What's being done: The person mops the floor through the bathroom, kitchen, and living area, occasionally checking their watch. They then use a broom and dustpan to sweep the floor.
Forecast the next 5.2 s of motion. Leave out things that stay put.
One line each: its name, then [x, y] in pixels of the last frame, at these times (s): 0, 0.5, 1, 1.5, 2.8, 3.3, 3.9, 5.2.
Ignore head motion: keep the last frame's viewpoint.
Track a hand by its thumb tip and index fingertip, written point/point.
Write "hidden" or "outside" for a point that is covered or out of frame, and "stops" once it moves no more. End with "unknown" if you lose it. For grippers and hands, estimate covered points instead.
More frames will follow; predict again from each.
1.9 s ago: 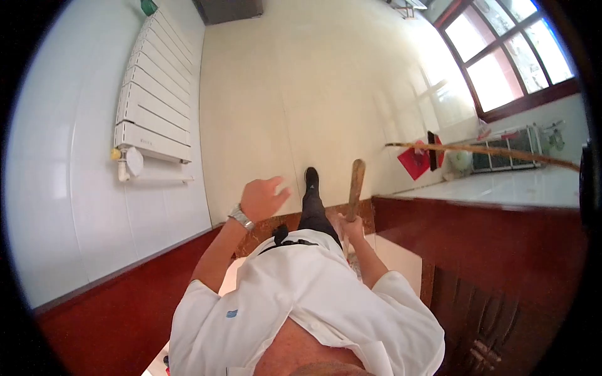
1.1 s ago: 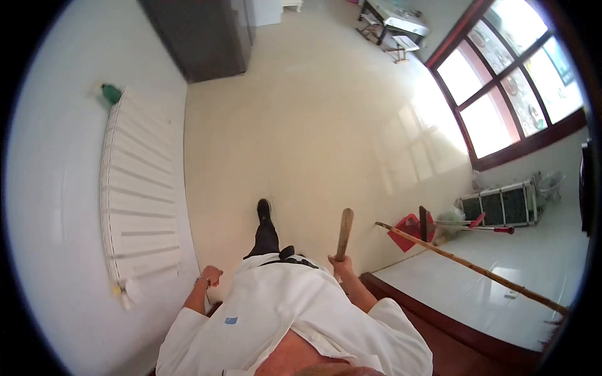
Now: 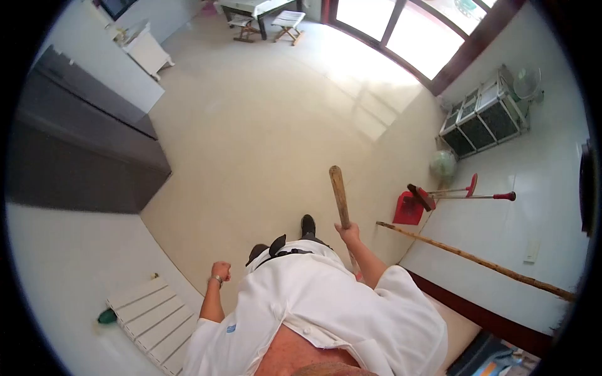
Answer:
grey string mop with wooden handle: [348, 233] [342, 211] [327, 201] [354, 127] [400, 77] [406, 105] [435, 100] [466, 119]
left hand: [229, 264]/[230, 267] [226, 193]/[226, 197] [263, 103]/[256, 105] [354, 53]/[352, 56] [415, 33]/[413, 34] [435, 70]/[438, 70] [465, 49]/[467, 50] [480, 128]/[482, 127]
right hand: [335, 224]/[341, 227] [330, 200]/[336, 205] [318, 189]/[323, 192] [347, 116]/[350, 123] [382, 98]/[385, 99] [388, 113]/[389, 121] [408, 121]/[412, 125] [379, 195]/[374, 196]

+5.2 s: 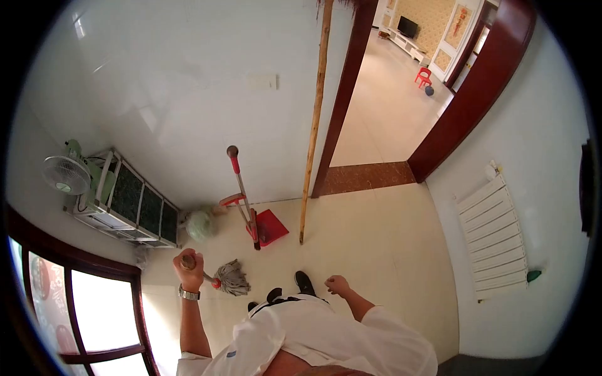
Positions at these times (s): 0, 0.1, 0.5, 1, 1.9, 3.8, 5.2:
grey string mop with wooden handle: [207, 277] [215, 272] [222, 270] [201, 274] [202, 270] [161, 288] [177, 206]
red-brown flat mop with long wooden handle: [318, 103] [318, 103] [318, 103] [318, 103] [318, 103] [318, 103] [414, 192]
left hand: [198, 253]/[194, 250] [206, 248]/[203, 245] [208, 249]/[205, 248] [184, 253]/[180, 251] [180, 250]/[180, 253] [129, 274]/[128, 277] [171, 148]/[169, 151]
right hand: [325, 281]/[327, 283] [330, 271]/[330, 273] [333, 261]/[334, 265] [316, 281]/[320, 284] [322, 277]/[323, 280] [320, 215]/[325, 214] [381, 197]/[382, 211]

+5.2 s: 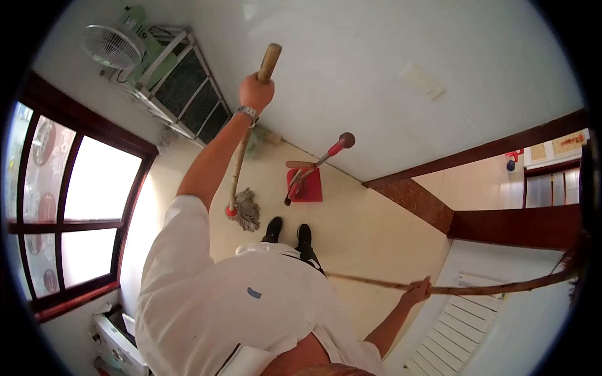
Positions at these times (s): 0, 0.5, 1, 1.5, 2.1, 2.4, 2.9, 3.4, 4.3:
grey string mop with wooden handle: [241, 155] [259, 133] [262, 131] [258, 137] [258, 137] [258, 137] [258, 137] [258, 137] hidden
red-brown flat mop with long wooden handle: [451, 290] [414, 294] [390, 273] [396, 276] [400, 311] [420, 291] [466, 261] [488, 232] [497, 147]
left hand: [270, 78]/[265, 78] [299, 66]/[286, 63] [305, 66]/[283, 62] [233, 209]/[229, 210] [348, 233]/[341, 235] [366, 219]/[360, 221] [439, 198]/[435, 199] [440, 196]/[438, 198] [457, 128]/[457, 131]
right hand: [430, 275]/[421, 286] [342, 323]/[335, 331] [323, 320]/[321, 328] [349, 310]/[348, 317] [375, 322]/[375, 328] [396, 306]/[396, 312] [449, 278]/[448, 285] [475, 250]/[477, 254] [494, 166]/[496, 169]

